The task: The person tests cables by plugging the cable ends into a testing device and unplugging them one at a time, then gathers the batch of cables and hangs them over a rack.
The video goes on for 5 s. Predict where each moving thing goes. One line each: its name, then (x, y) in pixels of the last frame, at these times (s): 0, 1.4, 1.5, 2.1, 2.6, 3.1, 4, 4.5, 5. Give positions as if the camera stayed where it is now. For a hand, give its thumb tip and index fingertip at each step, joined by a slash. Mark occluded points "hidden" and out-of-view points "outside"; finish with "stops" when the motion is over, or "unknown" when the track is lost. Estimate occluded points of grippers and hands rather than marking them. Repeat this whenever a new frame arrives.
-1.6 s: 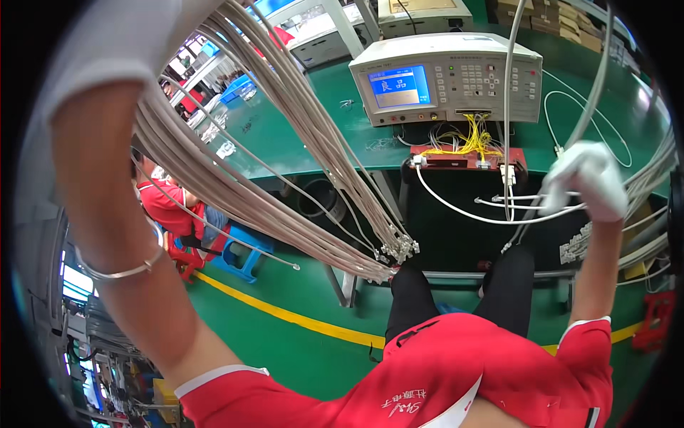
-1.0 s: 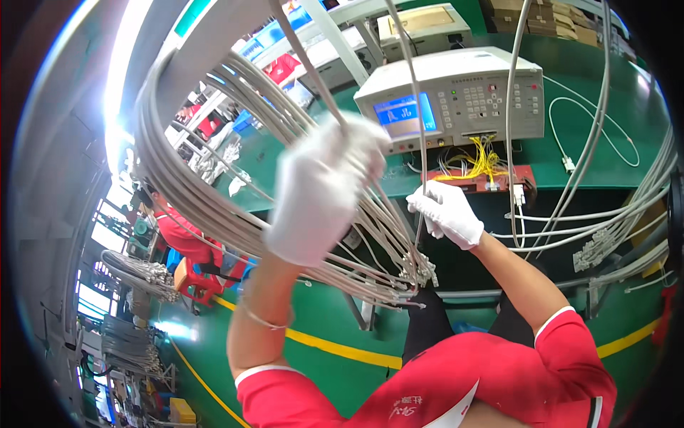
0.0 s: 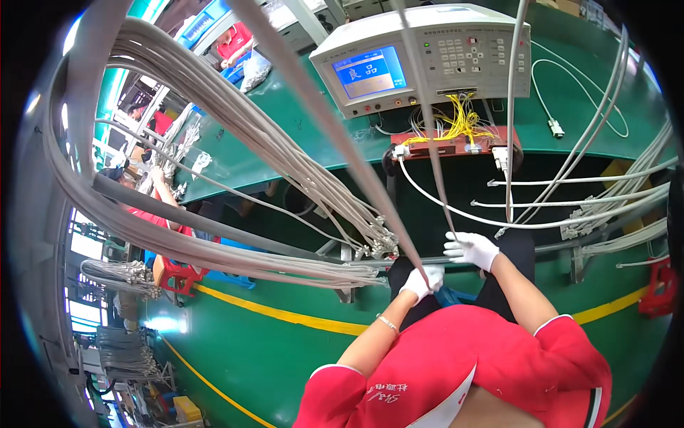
grey cable with connectors: (427, 118) (457, 98) (460, 98) (396, 98) (390, 91) (595, 197) (478, 219) stops
grey cable with connectors: hidden hidden hidden hidden hidden hidden hidden (400, 143) (418, 98)
left hand: (440, 271)/(440, 266) (404, 167)/(407, 171) (404, 168)/(406, 172) (403, 164)/(405, 163) (378, 138)/(384, 132) unknown
right hand: (455, 234)/(446, 239) (494, 205)/(491, 196) (493, 198)/(486, 196) (485, 198)/(472, 190) (485, 192)/(477, 181) (499, 160)/(485, 172) (502, 145)/(489, 158) (414, 231)/(416, 235) (461, 225)/(458, 227)

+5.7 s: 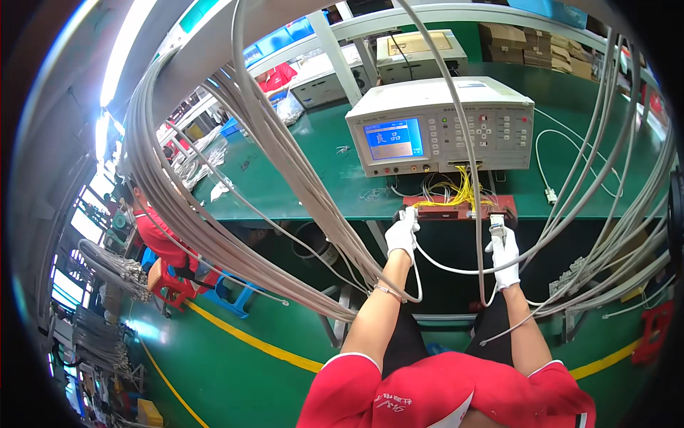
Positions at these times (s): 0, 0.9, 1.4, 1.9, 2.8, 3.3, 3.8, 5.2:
grey cable with connectors: (465, 272) (575, 177) (575, 177) (575, 177) hidden hidden hidden hidden
grey cable with connectors: (466, 134) (455, 156) (408, 177) (419, 172) (445, 188) (477, 240) (508, 265) (457, 285)
grey cable with connectors: hidden hidden hidden hidden hidden hidden (275, 215) (461, 169)
left hand: (411, 208)/(417, 215) (409, 222)/(415, 223) (405, 250)/(413, 252) (395, 291)/(404, 295) (291, 275)/(321, 232) (167, 67)/(164, 56) (168, 4)/outside (411, 208)/(416, 219)
right hand: (495, 235)/(495, 228) (484, 262)/(482, 262) (482, 247)/(481, 238) (495, 225)/(487, 235) (473, 350)/(468, 346) (541, 227)/(562, 203) (398, 247)/(398, 229) (498, 232)/(497, 228)

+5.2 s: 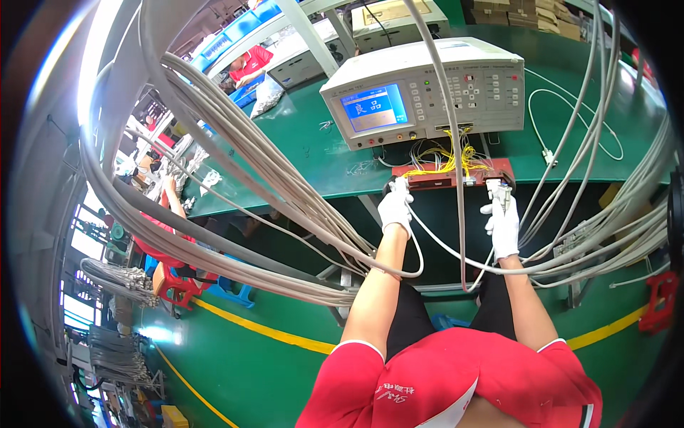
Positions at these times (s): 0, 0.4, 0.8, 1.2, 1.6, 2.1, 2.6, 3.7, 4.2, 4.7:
grey cable with connectors: (454, 134) (464, 139) (472, 134) (427, 152) (401, 145) (409, 159) (507, 230) stops
grey cable with connectors: hidden hidden hidden hidden hidden hidden hidden (272, 240) (369, 150) (505, 165)
left hand: (405, 178)/(410, 189) (405, 199)/(411, 203) (404, 196)/(411, 193) (395, 191)/(405, 191) (398, 253)/(409, 253) (399, 254)/(408, 254) (367, 279)/(375, 275) (117, 53)/(122, 24) (348, 224)/(352, 210) (371, 255)/(373, 239)
right hand: (499, 199)/(498, 195) (476, 247)/(477, 232) (481, 229)/(477, 230) (473, 224)/(470, 211) (498, 194)/(486, 202) (491, 186)/(481, 192) (456, 323)/(454, 317) (399, 238)/(399, 200) (368, 224)/(374, 230) (425, 227)/(418, 235)

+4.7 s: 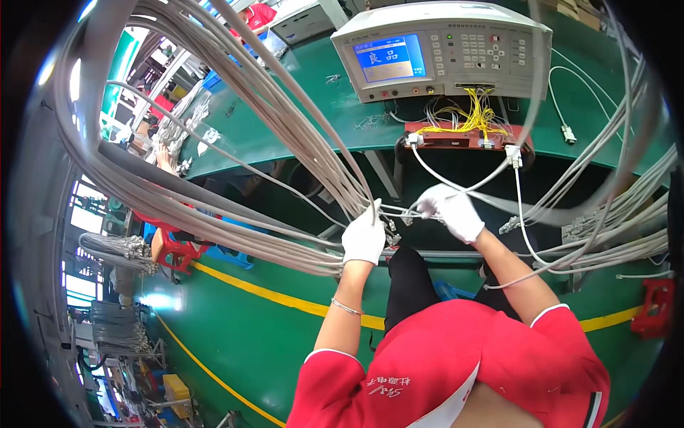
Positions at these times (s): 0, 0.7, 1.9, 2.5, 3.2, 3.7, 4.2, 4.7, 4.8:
grey cable with connectors: (460, 187) (460, 187) (460, 187) (467, 205) hidden hidden hidden hidden hidden
grey cable with connectors: (524, 134) (537, 141) (511, 127) (516, 90) (451, 104) (484, 90) (441, 80) (404, 91) (382, 104)
left hand: (377, 216)/(380, 199) (399, 223)/(401, 227) (435, 257)/(432, 245) (415, 136)/(421, 145) (419, 164)/(416, 161) (414, 157)/(412, 154) (412, 151)/(415, 155) (408, 143)/(415, 148) (407, 141)/(414, 140)
right hand: (437, 188)/(429, 197) (443, 195)/(434, 197) (437, 227)/(432, 202) (486, 192)/(484, 187) (492, 207)/(487, 206) (495, 194)/(485, 196) (486, 194)/(478, 192) (489, 194)/(484, 184) (489, 191)/(485, 179)

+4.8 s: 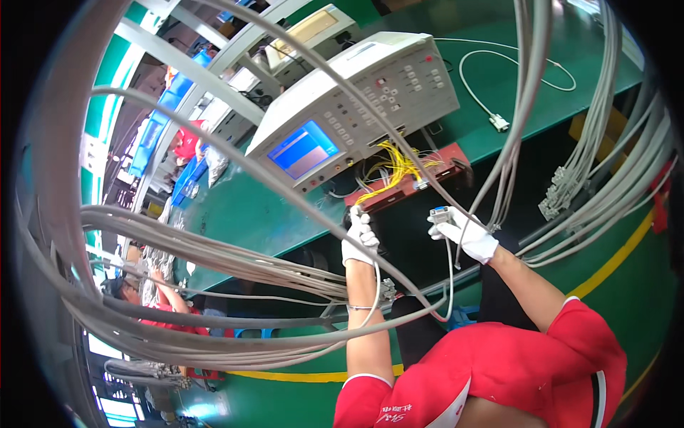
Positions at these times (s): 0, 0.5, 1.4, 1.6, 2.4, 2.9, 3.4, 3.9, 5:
grey cable with connectors: (305, 205) (316, 223) (427, 250) (431, 248) (440, 257) stops
grey cable with connectors: hidden hidden hidden hidden (192, 355) (331, 171) (335, 185) (431, 138) (331, 191)
left hand: (352, 213)/(358, 209) (159, 289)/(192, 191) unknown
right hand: (439, 227)/(433, 216) (456, 185)/(448, 196) (452, 174)/(450, 181) (469, 192)/(459, 193) (406, 301)/(399, 278) (389, 254)/(383, 243) (423, 291)/(427, 292) (433, 228)/(434, 221) (452, 237)/(452, 231)

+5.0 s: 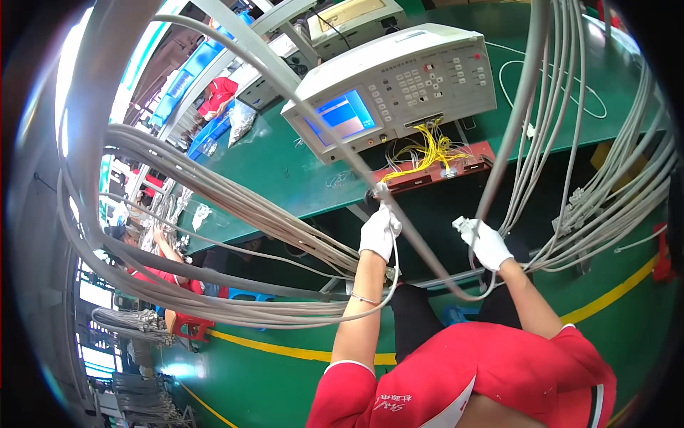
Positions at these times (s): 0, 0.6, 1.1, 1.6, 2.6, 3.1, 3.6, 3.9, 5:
grey cable with connectors: (358, 166) (328, 184) (314, 204) (298, 206) (328, 235) (460, 236) (501, 230) stops
grey cable with connectors: hidden hidden hidden hidden hidden hidden (186, 303) (322, 145) (256, 272)
left hand: (384, 207)/(388, 206) (382, 193)/(383, 189) (389, 245)/(399, 249) (389, 262)/(397, 265) (321, 261)/(333, 256) (65, 173)/(61, 160) unknown
right hand: (467, 233)/(467, 227) (459, 223)/(454, 213) (469, 190)/(464, 197) (472, 173)/(464, 186) (401, 226)/(405, 170) (553, 139)/(554, 103) (376, 241)/(372, 204) (351, 255)/(357, 254) (456, 227)/(465, 190)

